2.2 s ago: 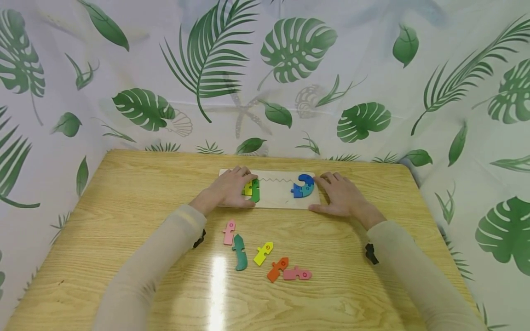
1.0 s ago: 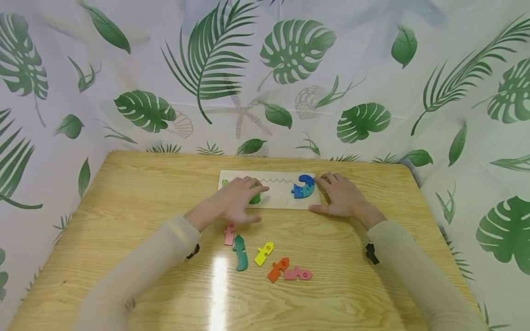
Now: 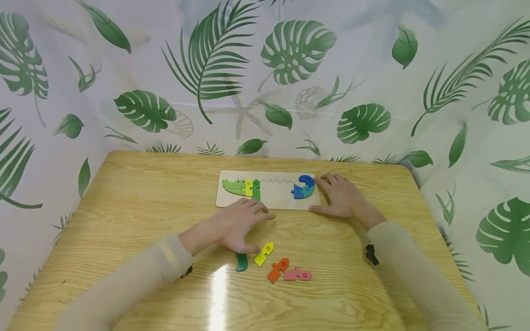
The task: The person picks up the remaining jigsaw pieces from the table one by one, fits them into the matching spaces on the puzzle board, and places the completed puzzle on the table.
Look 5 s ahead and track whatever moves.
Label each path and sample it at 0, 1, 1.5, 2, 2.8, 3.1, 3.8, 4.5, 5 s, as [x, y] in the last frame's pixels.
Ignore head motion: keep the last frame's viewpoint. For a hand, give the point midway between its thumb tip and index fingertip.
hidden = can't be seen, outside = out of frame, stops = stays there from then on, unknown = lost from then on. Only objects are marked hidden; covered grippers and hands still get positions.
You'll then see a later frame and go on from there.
yellow jigsaw piece: [264, 254] [264, 254] [264, 254] [264, 254] [264, 254] [265, 253] [266, 249] [267, 235] [267, 232]
left hand: [276, 226] [277, 245] [277, 245] [276, 245] [275, 246] [276, 245] [277, 241] [278, 230] [276, 221]

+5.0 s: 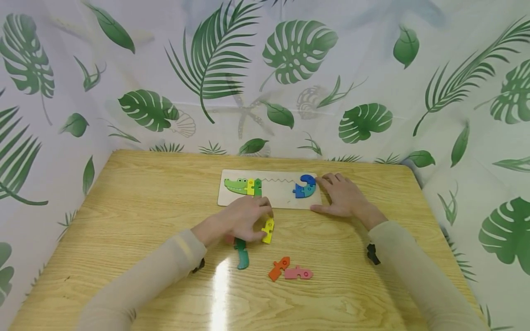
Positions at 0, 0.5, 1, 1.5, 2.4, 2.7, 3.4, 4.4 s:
yellow jigsaw piece: [268, 231] [266, 244] [266, 244] [266, 244] [266, 243] [265, 242] [264, 240] [264, 225]
left hand: [277, 220] [277, 221] [277, 225] [275, 234] [274, 237] [273, 237] [271, 234] [272, 219]

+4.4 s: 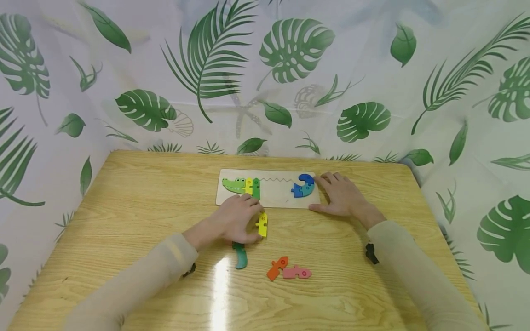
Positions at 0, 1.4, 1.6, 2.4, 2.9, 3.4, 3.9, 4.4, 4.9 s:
yellow jigsaw piece: [263, 224] [262, 208] [262, 206] [262, 199] [263, 194] [264, 190] [263, 188] stops
left hand: [271, 219] [270, 205] [270, 203] [270, 195] [271, 192] [272, 188] stops

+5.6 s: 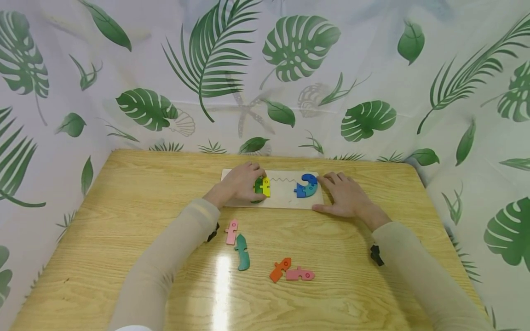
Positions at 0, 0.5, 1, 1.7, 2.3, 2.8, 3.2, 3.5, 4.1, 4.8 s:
left hand: [274, 186] [274, 185] [274, 186] [275, 186] [275, 191] [277, 200] [283, 213] [285, 221] [286, 235] [290, 253]

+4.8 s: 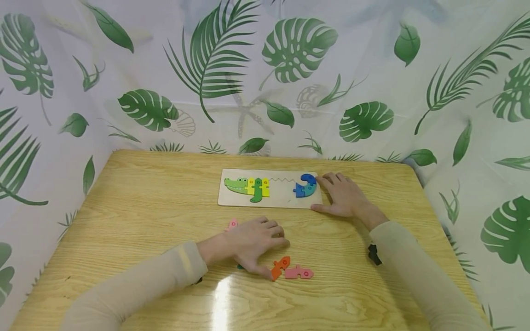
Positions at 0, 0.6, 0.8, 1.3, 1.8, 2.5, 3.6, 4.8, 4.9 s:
orange jigsaw piece: [280, 268] [280, 268] [280, 268] [280, 268] [280, 269] [279, 269] [277, 261] [274, 234] [274, 231]
left hand: [289, 251] [290, 258] [290, 259] [291, 260] [290, 260] [288, 259] [287, 252] [283, 226] [284, 224]

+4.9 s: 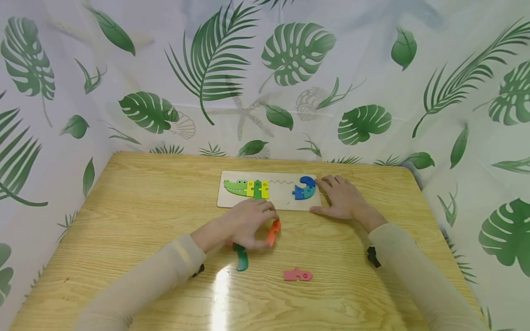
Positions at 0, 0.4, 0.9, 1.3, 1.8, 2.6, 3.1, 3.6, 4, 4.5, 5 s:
orange jigsaw piece: [273, 233] [272, 222] [271, 213] [272, 209] [273, 203] [273, 197] [273, 194] [272, 192] stops
left hand: [283, 226] [281, 217] [281, 208] [281, 205] [282, 200] [282, 195] [281, 191] stops

